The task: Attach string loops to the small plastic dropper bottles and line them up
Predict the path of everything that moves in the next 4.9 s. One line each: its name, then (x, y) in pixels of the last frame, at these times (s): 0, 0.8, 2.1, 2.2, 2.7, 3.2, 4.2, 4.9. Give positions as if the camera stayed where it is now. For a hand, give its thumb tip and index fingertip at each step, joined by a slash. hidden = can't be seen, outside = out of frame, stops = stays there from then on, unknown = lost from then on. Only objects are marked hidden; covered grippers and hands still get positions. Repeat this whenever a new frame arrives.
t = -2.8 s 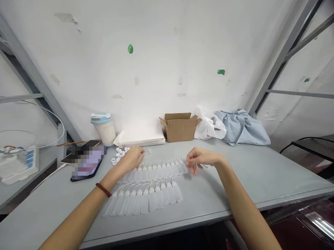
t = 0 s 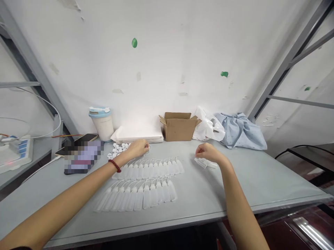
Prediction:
small plastic dropper bottle: (201, 162) (197, 162) (162, 163) (162, 163) (162, 162) (162, 161) (174, 175) (177, 185)
thin white string loop: (147, 148) (137, 139) (153, 148) (153, 150) (155, 148) (156, 154) (171, 156) (172, 169)
left hand: (147, 148)/(148, 151) (134, 137)/(133, 138) (156, 156)/(157, 158) (157, 156)/(158, 159) (158, 159)/(160, 159) (158, 160)/(160, 160) (178, 182)/(180, 169) (184, 205)/(179, 189)
right hand: (197, 155)/(198, 156) (196, 164)/(198, 161) (159, 165)/(159, 162) (159, 165)/(158, 162) (159, 165)/(158, 161) (159, 165)/(157, 159) (180, 153)/(177, 160) (190, 151)/(188, 152)

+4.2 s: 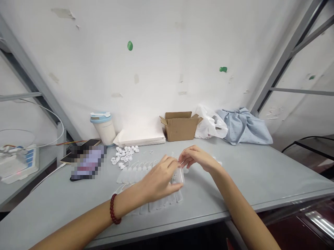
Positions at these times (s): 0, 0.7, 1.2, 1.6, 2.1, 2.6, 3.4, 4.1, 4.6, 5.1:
small plastic dropper bottle: (179, 176) (182, 186) (184, 193) stops
small plastic dropper bottle: (209, 158) (209, 158) (209, 158) (208, 158) (181, 156) (168, 165) (169, 165) (193, 187) (189, 187) (189, 187)
thin white string loop: (175, 158) (177, 170) (178, 179) (178, 179) (178, 179) hidden hidden hidden hidden hidden
thin white string loop: hidden hidden hidden (152, 151) (158, 157) (162, 160) (161, 152) (185, 176) (182, 175) (182, 175)
left hand: (184, 184)/(185, 170) (191, 207)/(185, 191) (151, 149)/(152, 149) (152, 152)/(153, 154) (159, 156)/(158, 158) (162, 161)/(165, 163) (168, 158)/(167, 166) (173, 164)/(175, 166) (168, 129)/(169, 125) unknown
right hand: (183, 154)/(181, 161) (194, 151)/(191, 152) (209, 154)/(204, 151) (210, 159)/(207, 157) (180, 157)/(179, 156) (167, 166)/(166, 163) (167, 166)/(167, 160) (189, 183)/(189, 185) (190, 141)/(191, 138) (192, 138)/(190, 142)

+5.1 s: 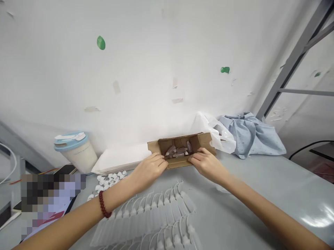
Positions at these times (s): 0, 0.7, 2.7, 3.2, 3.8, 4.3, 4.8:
open cardboard box: (180, 151) (186, 156) (185, 160) (176, 145) stops
small plastic dropper bottle: (222, 189) (222, 189) (222, 189) (222, 189) (222, 189) (222, 189) (154, 178)
right hand: (193, 158)/(191, 163) (194, 165)/(192, 170) (195, 171)/(192, 176) (192, 149)/(187, 152) (206, 177)/(203, 171) (207, 180)/(203, 173) (149, 189)/(148, 181)

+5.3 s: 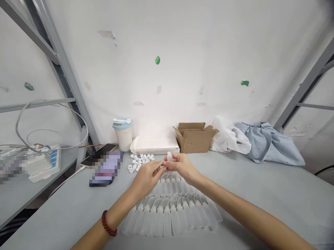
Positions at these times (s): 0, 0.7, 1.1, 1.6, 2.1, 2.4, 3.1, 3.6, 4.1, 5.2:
small plastic dropper bottle: (207, 183) (207, 183) (207, 183) (207, 183) (208, 183) (206, 179) (182, 171) (186, 175) stops
small white bottle cap: hidden hidden hidden (144, 167) (150, 163) (162, 159) (174, 166) (178, 172) (178, 175) (177, 175)
left hand: (164, 168)/(166, 168) (151, 160)/(152, 160) (145, 163)/(146, 164) (147, 167)/(145, 167) (152, 164)/(149, 164) (164, 159)/(162, 160) (176, 166)/(176, 168) (179, 171)/(178, 177) (180, 177)/(180, 182) (180, 172)/(175, 185)
right hand: (162, 162)/(164, 164) (202, 147)/(201, 147) (206, 166)/(205, 168) (209, 169)/(206, 167) (206, 179)/(204, 175) (206, 178)/(203, 172) (184, 171)/(177, 167) (185, 170)/(179, 172) (183, 171)/(179, 172) (182, 175)/(179, 172)

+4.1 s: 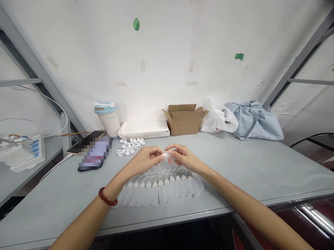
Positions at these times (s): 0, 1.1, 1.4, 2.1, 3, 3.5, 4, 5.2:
small plastic dropper bottle: (171, 154) (170, 155) (171, 153) (170, 153) (169, 153) (170, 154) (170, 155) (178, 140)
small white bottle cap: (164, 155) (163, 154) (162, 153) (164, 153) (163, 153) (165, 154) (164, 155) (174, 137)
left hand: (165, 156)/(166, 161) (166, 152)/(161, 164) (166, 152)/(161, 162) (166, 153)/(160, 164) (165, 150)/(160, 167) (167, 153)/(163, 165) (166, 156)/(158, 165) (131, 151)/(135, 151)
right hand: (169, 151)/(166, 153) (167, 154)/(166, 152) (170, 150)/(168, 154) (170, 149)/(172, 157) (169, 153)/(164, 152) (169, 151)/(166, 157) (168, 150)/(177, 158) (180, 141)/(176, 136)

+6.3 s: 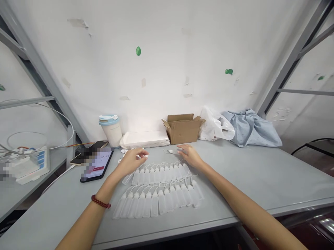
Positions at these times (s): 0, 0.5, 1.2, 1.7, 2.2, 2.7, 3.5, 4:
small plastic dropper bottle: (187, 170) (187, 170) (189, 169) (190, 171) (190, 166) (183, 152) (166, 172) (165, 169)
small white bottle cap: (146, 156) (152, 157) (156, 159) (155, 159) (157, 158) (158, 159) (165, 160) (164, 160)
left hand: (147, 156)/(148, 155) (154, 160)/(155, 149) (158, 161)/(158, 158) (159, 160)/(158, 158) (159, 160)/(160, 156) (161, 161)/(161, 158) (165, 159)/(166, 158) (165, 158)/(166, 157)
right hand: (179, 151)/(177, 149) (186, 166)/(195, 168) (185, 165)/(195, 171) (188, 173)/(197, 173) (190, 167)/(195, 169) (183, 152)/(185, 156) (171, 174)/(163, 176) (170, 169)/(164, 171)

